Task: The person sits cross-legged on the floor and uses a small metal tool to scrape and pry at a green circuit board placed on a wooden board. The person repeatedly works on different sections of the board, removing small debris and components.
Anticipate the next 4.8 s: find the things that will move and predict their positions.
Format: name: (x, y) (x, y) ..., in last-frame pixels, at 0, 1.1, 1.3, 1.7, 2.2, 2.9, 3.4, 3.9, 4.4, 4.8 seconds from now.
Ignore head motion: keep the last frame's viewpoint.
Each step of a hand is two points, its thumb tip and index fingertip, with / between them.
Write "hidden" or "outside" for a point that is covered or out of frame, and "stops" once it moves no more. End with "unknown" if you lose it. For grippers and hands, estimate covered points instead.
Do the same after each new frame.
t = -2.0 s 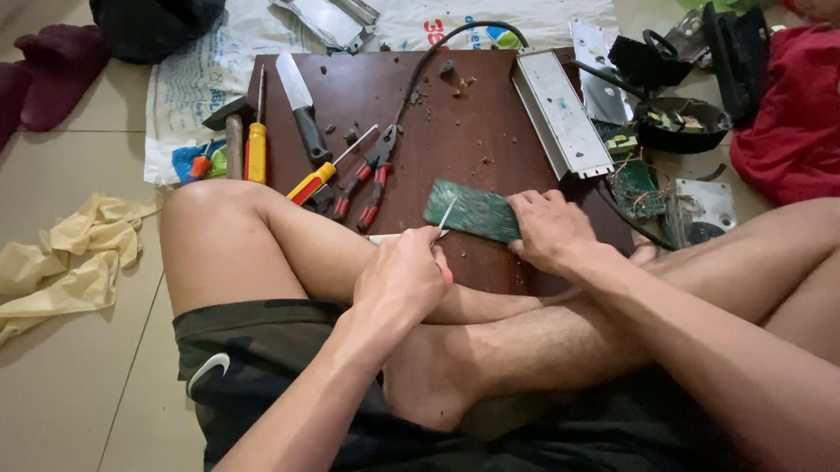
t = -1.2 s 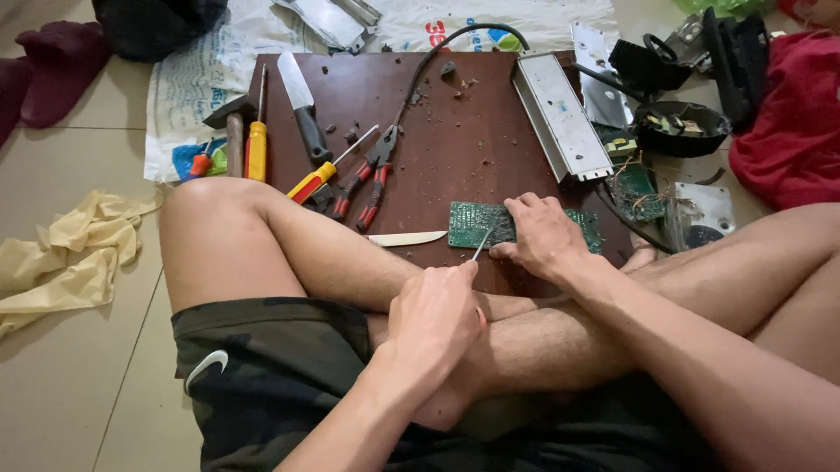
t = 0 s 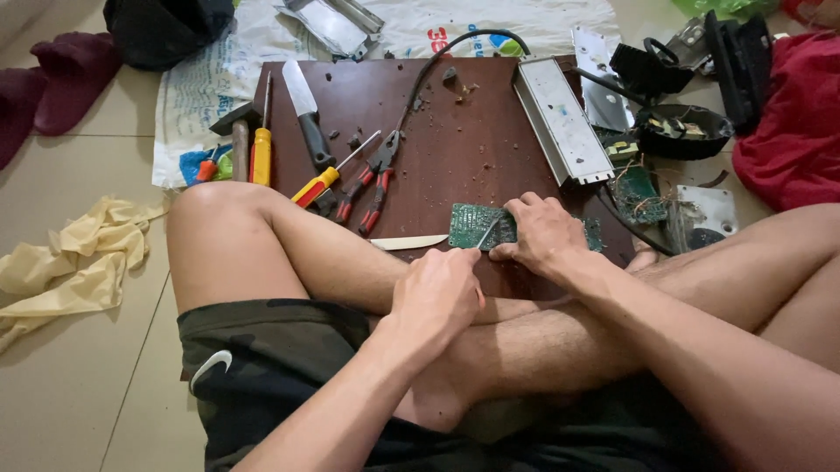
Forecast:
green circuit board: (514, 229) (500, 224) (501, 222) (499, 219) (493, 224) (492, 224) (496, 225) (502, 231) (492, 225) (496, 232)
orange and dark-handled screwdriver: (472, 254) (480, 239) (486, 228) (486, 227) (470, 244) (482, 236) (469, 232) (473, 238) (476, 243) (480, 248)
left hand: (469, 283)/(479, 274) (472, 281)/(472, 273) (475, 272)/(477, 268) (477, 264)/(481, 271) (467, 285)/(463, 289) (485, 273)/(480, 271) (455, 253)/(466, 260) (468, 258)/(478, 268) (463, 252)/(464, 256) (468, 270)/(470, 271)
right hand: (496, 252)/(510, 212) (498, 247)/(513, 211) (503, 248)/(514, 218) (506, 249)/(515, 222) (495, 251)/(508, 215) (497, 251)/(511, 220) (506, 265)/(526, 229) (515, 266)/(524, 221) (509, 263)/(517, 219) (516, 267)/(526, 222)

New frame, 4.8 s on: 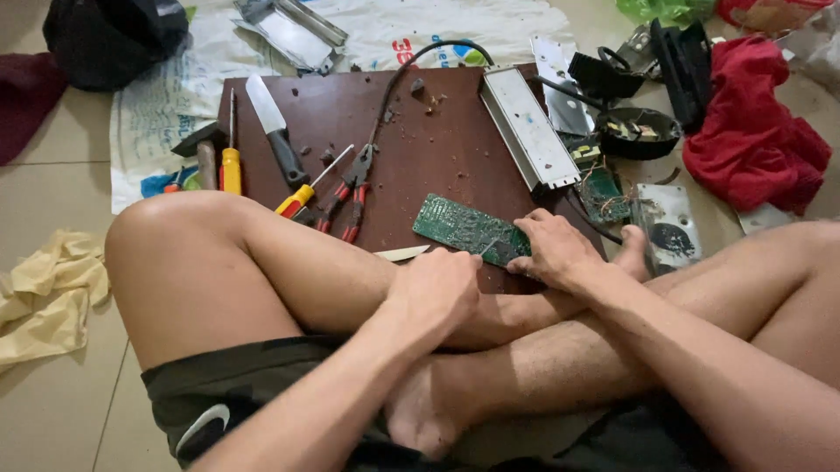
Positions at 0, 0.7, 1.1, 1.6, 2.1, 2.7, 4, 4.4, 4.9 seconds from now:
orange and dark-handled screwdriver: (480, 254) (467, 268) (470, 270) (474, 265) (479, 268) (443, 259) hidden hidden (492, 264)
left hand: (472, 278)/(471, 278) (459, 309)/(462, 296) (465, 314)/(471, 294) (470, 296)/(466, 282) (482, 295)/(478, 300) (457, 233)/(462, 238) (484, 254)/(470, 259) (474, 282)/(473, 289) (494, 298)/(493, 293)
right hand: (510, 269)/(517, 224) (496, 259)/(505, 220) (496, 261)/(505, 223) (497, 260)/(507, 228) (497, 265)/(508, 231) (497, 262)/(511, 230) (500, 255)/(510, 221) (498, 255)/(509, 223) (502, 261)/(510, 223)

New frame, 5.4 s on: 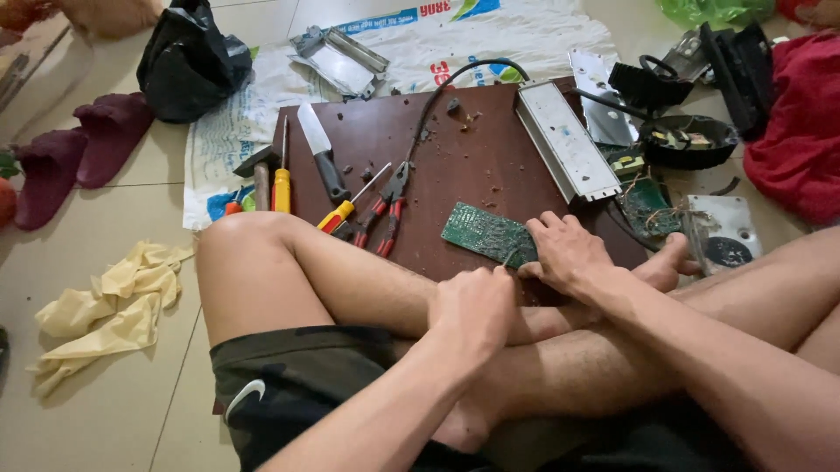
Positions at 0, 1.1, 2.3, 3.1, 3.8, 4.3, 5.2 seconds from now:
orange and dark-handled screwdriver: (504, 265) (498, 270) (460, 263) (478, 267) (492, 267) (484, 265) (479, 275)
left hand: (500, 290)/(495, 289) (490, 286)/(494, 293) (458, 269)/(465, 257) (463, 298)/(471, 294) (494, 287)/(507, 291) (480, 289)/(477, 285) (471, 311)/(479, 299)
right hand: (527, 270)/(536, 237) (525, 271)/(537, 241) (522, 266)/(536, 234) (519, 266)/(533, 223) (509, 260)/(529, 234) (513, 258)/(531, 233) (517, 268)/(538, 239)

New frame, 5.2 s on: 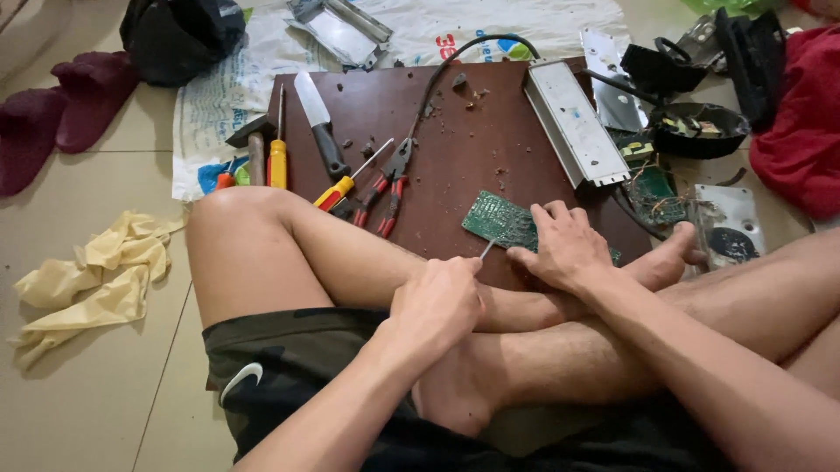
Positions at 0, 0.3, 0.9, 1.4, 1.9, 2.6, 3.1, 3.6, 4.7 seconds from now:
orange and dark-handled screwdriver: (479, 260) (484, 262) (490, 262) (494, 262) (494, 256) (471, 274) (470, 275) (470, 280) (465, 291)
left hand: (470, 295)/(478, 283) (471, 293)/(482, 286) (490, 275)/(481, 273) (512, 303)/(506, 297) (487, 293)/(481, 278) (473, 279)/(484, 262) (469, 291)/(484, 269) (475, 287)/(487, 266) (478, 300)/(475, 269)
right hand: (516, 253)/(538, 225) (516, 250)/(534, 224) (515, 254)/(533, 227) (514, 251)/(535, 225) (514, 251)/(536, 224) (513, 250)/(530, 216) (511, 251)/(529, 220) (500, 242)/(505, 229) (513, 205)/(518, 208)

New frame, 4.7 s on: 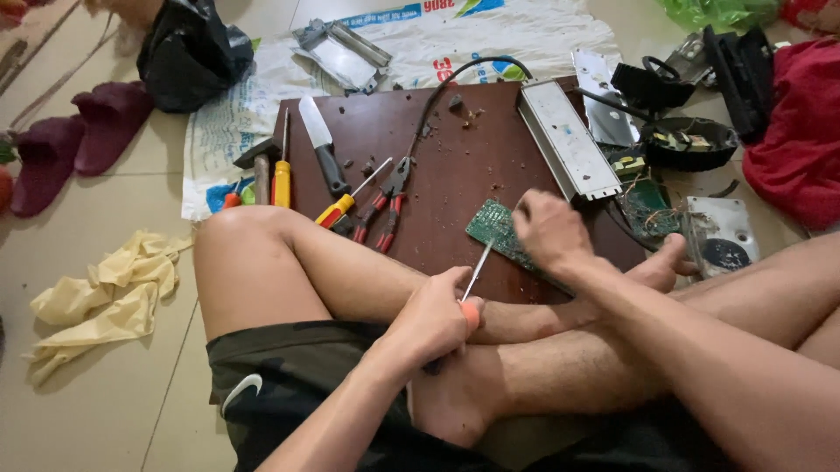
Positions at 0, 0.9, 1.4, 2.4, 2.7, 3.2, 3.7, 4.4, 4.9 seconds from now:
green circuit board: (525, 246) (521, 237) (519, 234) (516, 246) (516, 246) (516, 245) (517, 246) (513, 240) (501, 240)
orange and dark-handled screwdriver: (466, 300) (486, 272) (495, 260) (496, 252) (495, 260) (486, 251) (483, 263) (450, 271) (458, 275)
left hand: (478, 309)/(476, 278) (476, 312)/(483, 289) (484, 301)/(489, 273) (478, 282)/(482, 284) (483, 294)/(483, 269) (474, 276)/(488, 274) (484, 282)/(493, 261) (446, 285)/(460, 264) (447, 303)/(459, 278)
right hand: (515, 216)/(520, 219) (524, 266)/(532, 220) (524, 265)/(532, 222) (522, 274)/(525, 234) (523, 272)/(530, 237) (524, 275)/(526, 229) (528, 277)/(529, 231) (494, 263)/(522, 216) (495, 274)/(488, 224)

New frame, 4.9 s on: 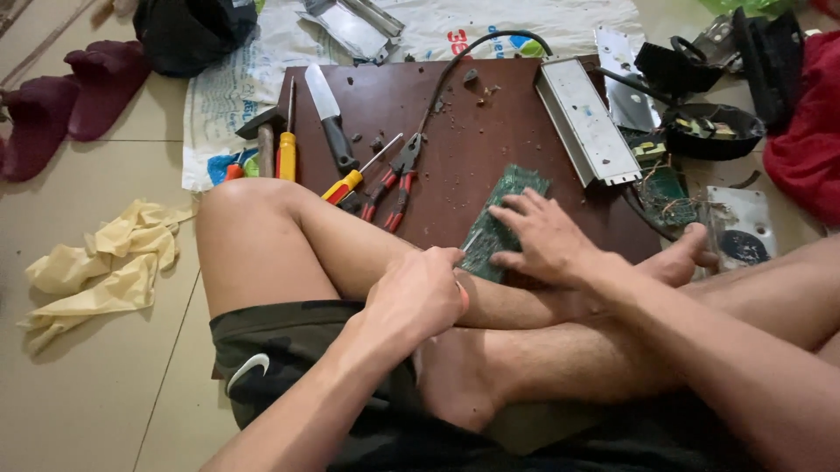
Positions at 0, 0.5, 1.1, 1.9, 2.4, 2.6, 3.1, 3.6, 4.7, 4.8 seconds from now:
green circuit board: (503, 226) (514, 211) stops
orange and dark-handled screwdriver: (459, 260) (480, 254) (480, 255) (490, 246) stops
left hand: (448, 288)/(460, 263) (471, 292)/(478, 275) (471, 296)/(475, 283) (469, 281)/(478, 276) (474, 283)/(480, 274) (482, 283)/(494, 276) (474, 287)/(478, 259) (465, 271)/(465, 284) (481, 284)/(489, 263) (479, 271)/(493, 255)
right hand: (495, 260)/(490, 209) (497, 259)/(510, 204) (495, 262)/(513, 200) (494, 263)/(512, 202) stops

